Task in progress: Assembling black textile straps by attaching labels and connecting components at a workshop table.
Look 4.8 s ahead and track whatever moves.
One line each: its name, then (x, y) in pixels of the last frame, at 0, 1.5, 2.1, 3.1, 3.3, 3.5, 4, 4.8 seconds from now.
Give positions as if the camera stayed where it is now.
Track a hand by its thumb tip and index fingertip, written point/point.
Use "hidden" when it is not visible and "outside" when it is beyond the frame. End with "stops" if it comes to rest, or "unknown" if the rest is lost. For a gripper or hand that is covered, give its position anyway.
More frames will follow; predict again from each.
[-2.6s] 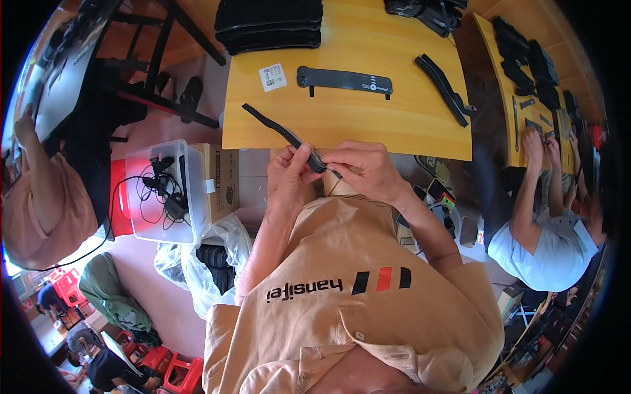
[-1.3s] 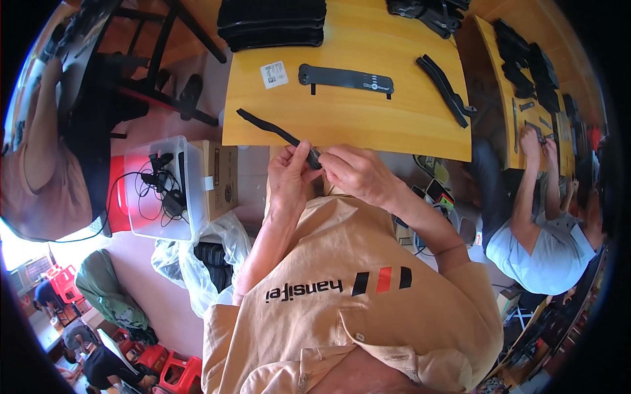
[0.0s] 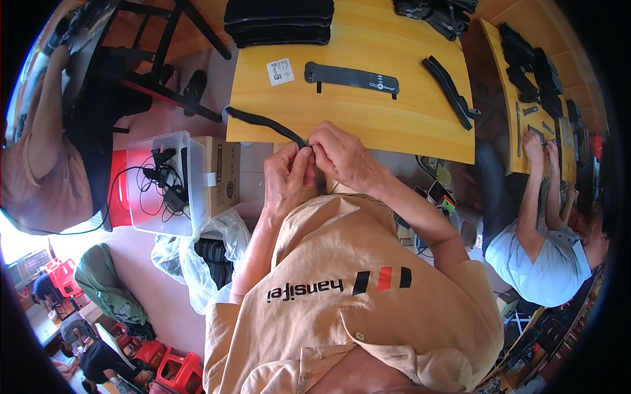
black textile strap bundle: (277, 127) (286, 126) (288, 124) (176, 181) (212, 133) (257, 111) (260, 105) (260, 105)
black strap with white logo: hidden hidden hidden (450, 148) (437, 159) (418, 158) (421, 161) (354, 113)
left hand: (307, 148)/(311, 161) (310, 146)/(308, 163) (295, 147)/(301, 173) (143, 213)/(148, 231) (199, 166)/(208, 183) (260, 140)/(277, 151) (265, 146)/(273, 156) (310, 110)/(312, 117)
right hand: (318, 146)/(317, 142) (322, 145)/(314, 143) (311, 156)/(313, 151) (477, 125)/(478, 132) (460, 147)/(461, 156) (447, 155)/(453, 158) (458, 154)/(458, 150) (404, 120)/(401, 115)

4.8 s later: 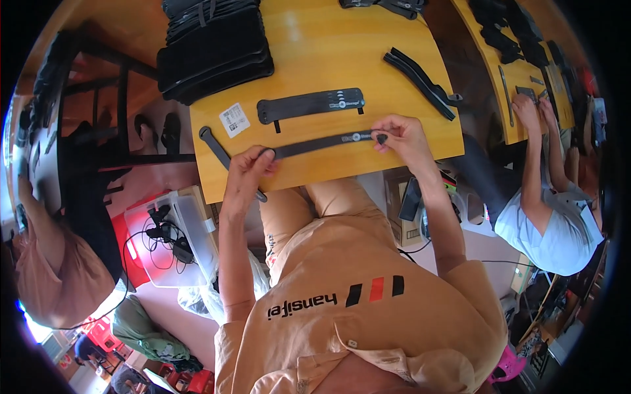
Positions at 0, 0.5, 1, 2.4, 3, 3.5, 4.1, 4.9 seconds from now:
black strap with white logo: (320, 143) (312, 117) stops
left hand: (274, 154)/(279, 159) (268, 125)/(265, 125) (267, 123)/(263, 125) (267, 120)/(263, 124) (267, 121)/(263, 124) stops
right hand: (376, 133)/(372, 129) (361, 109)/(362, 105) (368, 114)/(363, 103) (365, 109)/(365, 104) stops

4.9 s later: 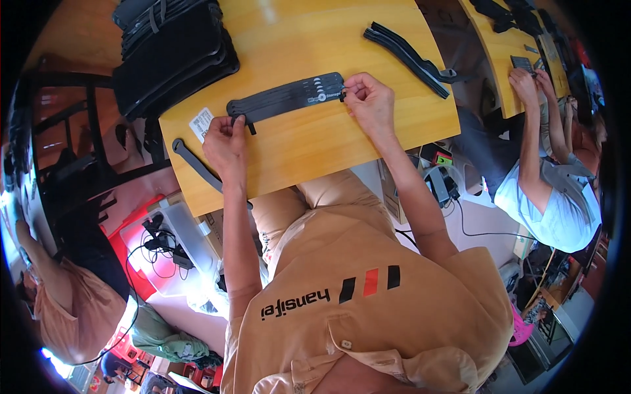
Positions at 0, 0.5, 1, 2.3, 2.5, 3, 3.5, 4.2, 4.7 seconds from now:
black textile strap bundle: (205, 172) (205, 172) (205, 172) (218, 175) (222, 195) (222, 208) (223, 205) (221, 201) (225, 205)
left hand: (240, 117)/(232, 123) (238, 114)/(225, 115) (317, 128)/(290, 91) (232, 210)/(242, 201) (243, 202)/(253, 194) (255, 207)/(261, 200) (268, 206)/(268, 203) (268, 209)/(268, 210) (270, 221)/(279, 221)
right hand: (345, 93)/(346, 87) (345, 88)/(344, 85) (314, 122)/(318, 83) (254, 196)/(241, 179) (264, 212)/(251, 196) (296, 221)/(286, 219) (304, 221)/(295, 221) (300, 225)/(307, 227) (285, 224)/(292, 225)

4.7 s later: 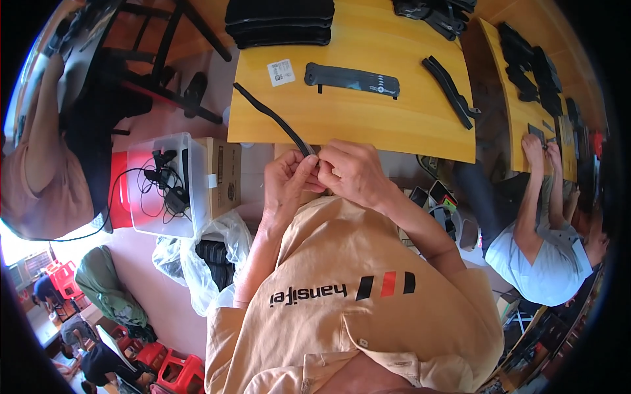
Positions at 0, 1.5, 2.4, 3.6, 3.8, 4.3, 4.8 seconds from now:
left hand: (313, 155)/(317, 164) (301, 160)/(310, 175) (303, 157)/(309, 170) (296, 166)/(305, 175) (294, 166)/(300, 172) (298, 156)/(304, 170) (295, 161)/(300, 178)
right hand: (326, 163)/(332, 165) (321, 169)/(323, 171) (318, 162)/(316, 161) (312, 174)/(316, 174) (309, 172)/(315, 172) (310, 159)/(309, 156) (308, 164)/(307, 159)

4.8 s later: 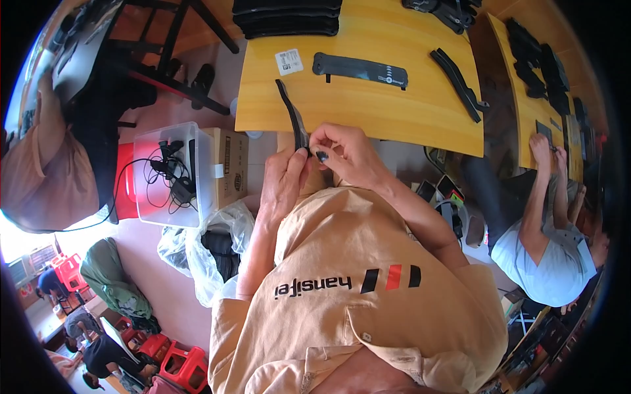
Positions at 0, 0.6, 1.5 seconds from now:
black textile strap bundle: (295, 119) (309, 155) (322, 159)
left hand: (302, 148)/(307, 166) (308, 180)/(307, 207) (310, 156)/(315, 188)
right hand: (315, 152)/(315, 147) (321, 185)/(336, 185) (313, 170)/(328, 166)

